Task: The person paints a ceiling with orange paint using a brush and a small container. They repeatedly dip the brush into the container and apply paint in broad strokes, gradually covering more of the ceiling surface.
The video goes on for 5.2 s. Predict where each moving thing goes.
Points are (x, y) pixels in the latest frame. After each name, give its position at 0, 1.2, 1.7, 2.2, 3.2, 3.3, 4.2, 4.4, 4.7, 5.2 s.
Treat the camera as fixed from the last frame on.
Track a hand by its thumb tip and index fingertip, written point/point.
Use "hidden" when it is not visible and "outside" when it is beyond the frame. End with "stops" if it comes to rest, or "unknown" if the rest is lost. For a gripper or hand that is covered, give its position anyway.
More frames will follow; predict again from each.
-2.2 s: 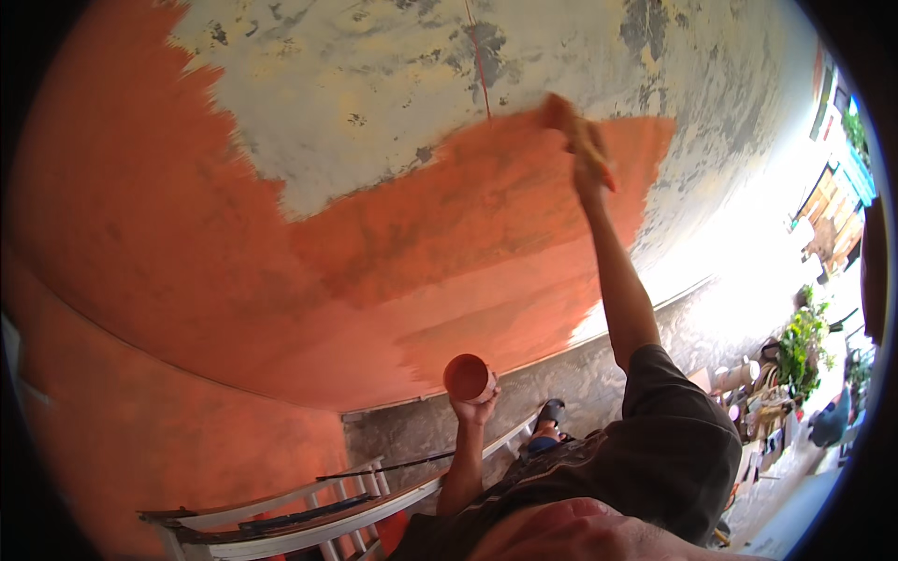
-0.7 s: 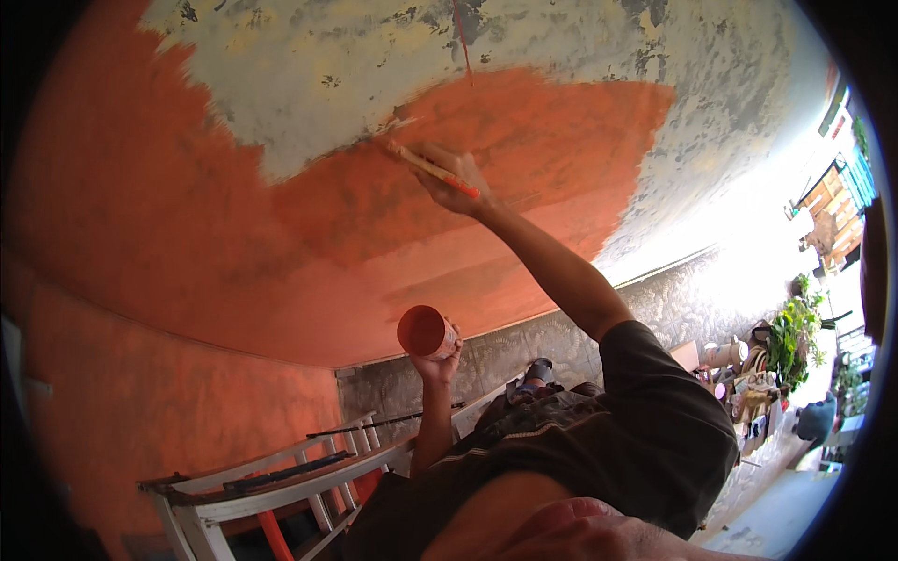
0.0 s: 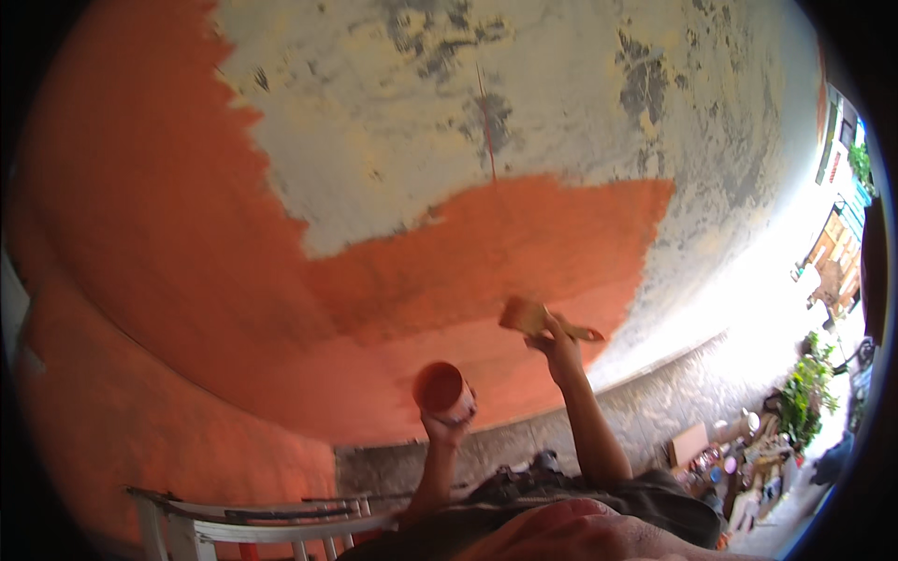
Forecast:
wooden paintbrush with orange tip: (542, 321) (565, 368) (573, 376) (591, 365) (562, 382) (563, 385) (598, 383) (594, 386) (599, 379) (598, 360)
small plastic paint cup: (443, 393) (486, 383) (514, 394) (523, 390) (535, 402) (536, 402) (555, 385) (554, 391) (548, 393) (525, 388)
left hand: (425, 395)/(448, 379) (463, 385)/(495, 371) (494, 387)/(527, 380) (495, 382)/(529, 377) (505, 384)/(534, 379) (506, 384)/(535, 379) (515, 373)/(548, 372) (518, 376)/(551, 376) (513, 375)/(546, 374) (498, 381)/(532, 375)
right hand: (550, 317)/(539, 315) (580, 361)/(567, 352) (588, 367)/(579, 362) (596, 353)/(592, 345) (550, 390)/(562, 392) (551, 392)/(561, 393) (590, 377)/(594, 376) (602, 377)/(601, 380) (620, 369)/(614, 373) (620, 353)/(607, 348)

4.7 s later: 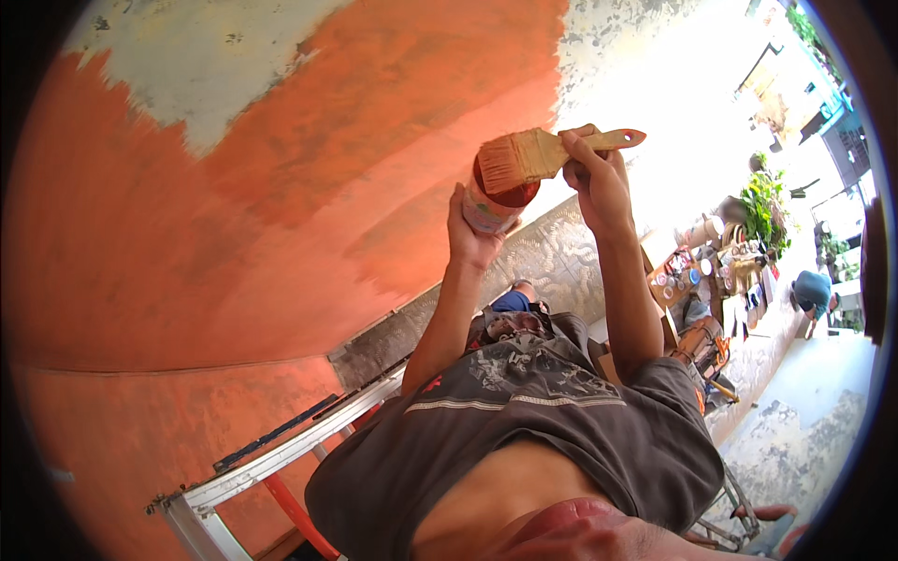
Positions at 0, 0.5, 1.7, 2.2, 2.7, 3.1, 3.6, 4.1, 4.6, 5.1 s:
wooden paintbrush with orange tip: (550, 150) (541, 139) outside outside (432, 32) outside outside outside outside (405, 43)
small plastic paint cup: (500, 191) (473, 196) (391, 200) (392, 201) (387, 208) (392, 216) (401, 199) (393, 209) (395, 218) (386, 219)
left hand: (454, 182)/(491, 172) (442, 197)/(476, 181) (379, 201)/(404, 183) (380, 202)/(404, 186) (376, 208)/(403, 191) (384, 212)/(405, 195) (390, 196)/(415, 181) (386, 209)/(406, 193) (386, 214)/(410, 197) (375, 222)/(405, 202)
right hand: (570, 134)/(565, 141) (564, 126)/(547, 125) outside outside (437, 30)/(428, 5) outside outside outside outside (408, 49)/(395, 32)

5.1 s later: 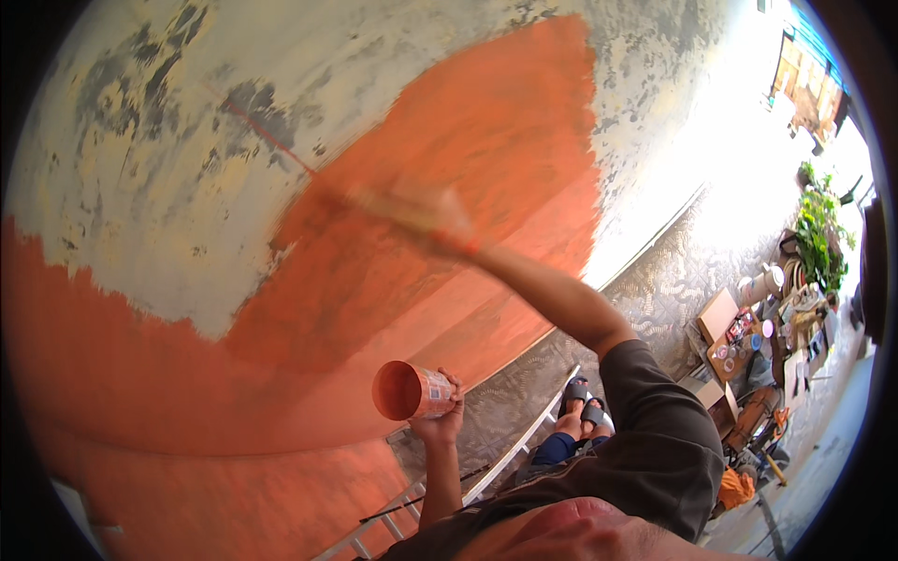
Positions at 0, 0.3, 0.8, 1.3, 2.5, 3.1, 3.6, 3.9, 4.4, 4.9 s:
wooden paintbrush with orange tip: (393, 212) (572, 68) (271, 315) (469, 110) (258, 346) (297, 285) (244, 317) (270, 307) (254, 336) (390, 220)
small plastic paint cup: (411, 391) (408, 401) (402, 421) (412, 426) (405, 428) (416, 411) (413, 414) (418, 413) (423, 421) (426, 421)
left hand: (400, 394)/(429, 371) (397, 405)/(421, 381) (385, 429)/(405, 401) (386, 440)/(402, 409) (382, 446)/(394, 415) (394, 436)/(401, 409) stops
right hand: (398, 219)/(377, 200) (547, 65)/(546, 51) (282, 304)/(247, 294) (444, 126)/(444, 100) (259, 340)/(235, 335) (294, 284)/(278, 278) (244, 324)/(237, 315) (260, 315)/(260, 305) (243, 335)/(242, 324) (362, 220)/(367, 202)

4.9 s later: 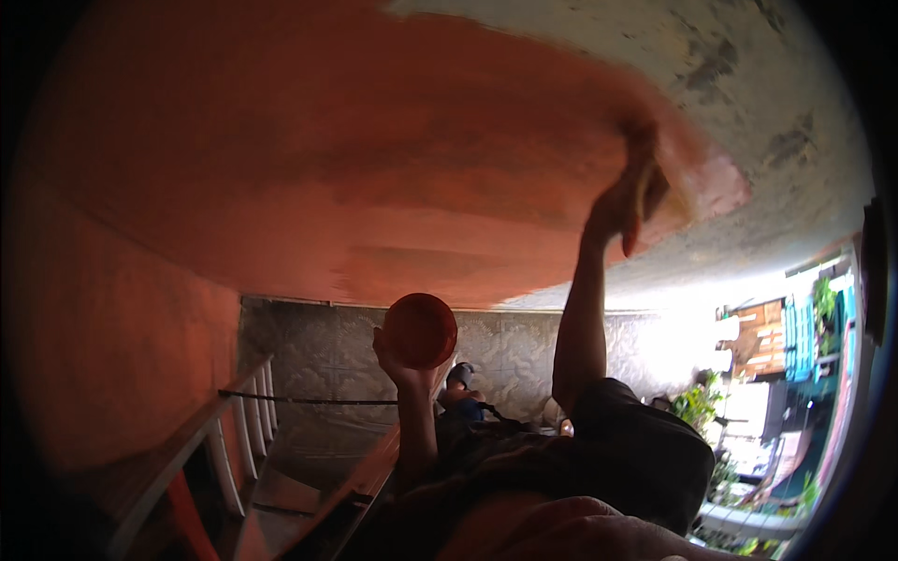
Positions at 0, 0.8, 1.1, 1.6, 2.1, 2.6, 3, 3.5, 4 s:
wooden paintbrush with orange tip: (641, 175) (732, 215) (608, 152) (738, 222) (691, 158) (727, 191) (756, 209) (731, 182) (711, 179)
small plastic paint cup: (420, 332) (414, 326) (419, 327) (413, 316) (402, 309) (425, 308) (434, 315) (434, 318) (443, 328)
left hand: (368, 336)/(388, 309) (389, 319)/(420, 300) (407, 317)/(440, 302) (402, 308)/(437, 294) (395, 296)/(427, 284) (416, 300)/(447, 291) (427, 304)/(459, 296) (422, 307)/(454, 300) (431, 313)/(461, 307)
right hand: (623, 150)/(632, 144) (722, 203)/(733, 198) (607, 145)/(622, 124) (732, 207)/(740, 199) (691, 166)/(696, 154) (723, 180)/(729, 170) (759, 198)/(758, 193) (731, 179)/(732, 168) (710, 169)/(712, 156)

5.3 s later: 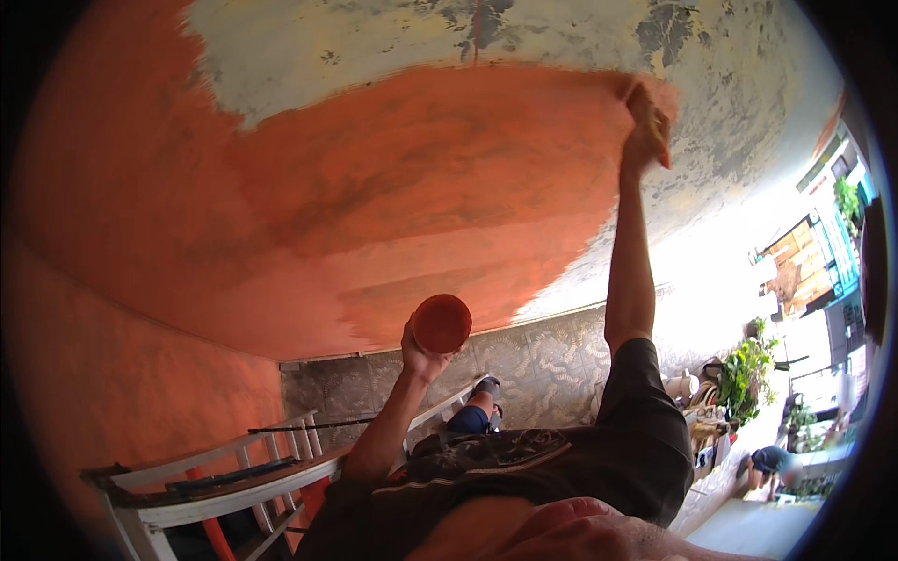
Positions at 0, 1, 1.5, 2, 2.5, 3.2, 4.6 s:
wooden paintbrush with orange tip: (650, 119) (597, 150) (479, 125) (465, 126) (491, 129) (576, 262) (477, 341)
small plastic paint cup: (441, 324) (438, 317) (417, 311) (410, 314) (380, 314) (375, 285) (441, 342)
left hand: (411, 315)/(440, 306) (407, 311)/(436, 302) (380, 309)/(409, 292) (369, 314)/(394, 295) (351, 318)/(380, 294) (351, 292)/(385, 274) (395, 331)/(429, 311)
right hand: (630, 107)/(644, 89) (590, 140)/(594, 139) (473, 120)/(479, 112) (459, 126)/(474, 115) (485, 128)/(498, 123) (591, 257)/(581, 257) (464, 339)/(478, 340)

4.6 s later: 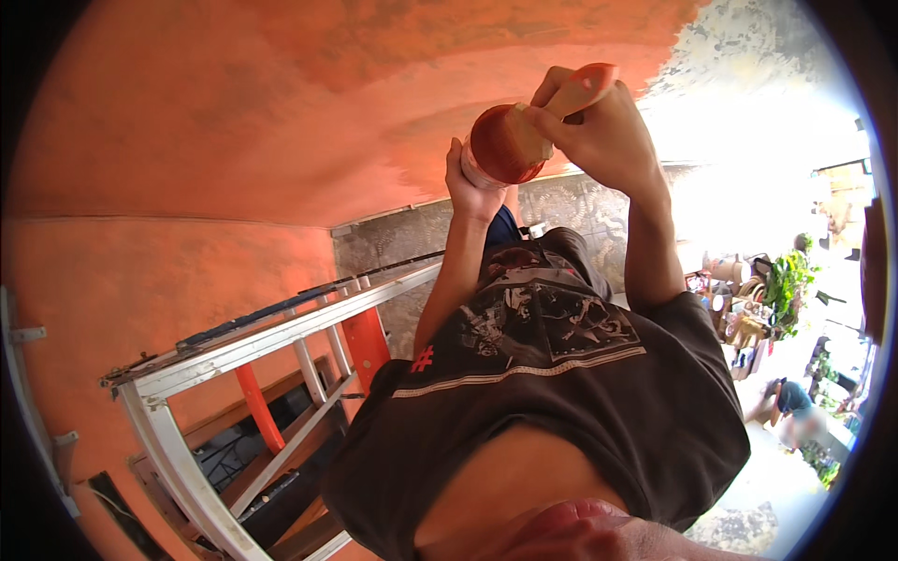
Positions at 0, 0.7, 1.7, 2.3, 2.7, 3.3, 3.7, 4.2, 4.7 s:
wooden paintbrush with orange tip: (547, 116) (524, 113) (560, 117) (560, 99) (544, 96) (559, 102) (554, 115) (561, 106) (565, 107)
small plastic paint cup: (500, 147) (500, 146) (503, 125) stops
right hand: (532, 111)/(548, 116) (505, 124)/(530, 125) (542, 113)/(538, 94) (542, 90)/(542, 83) (551, 81)/(553, 91) (557, 89)/(563, 96) (528, 102)/(537, 114) (566, 85)/(571, 101) (582, 83)/(581, 102)

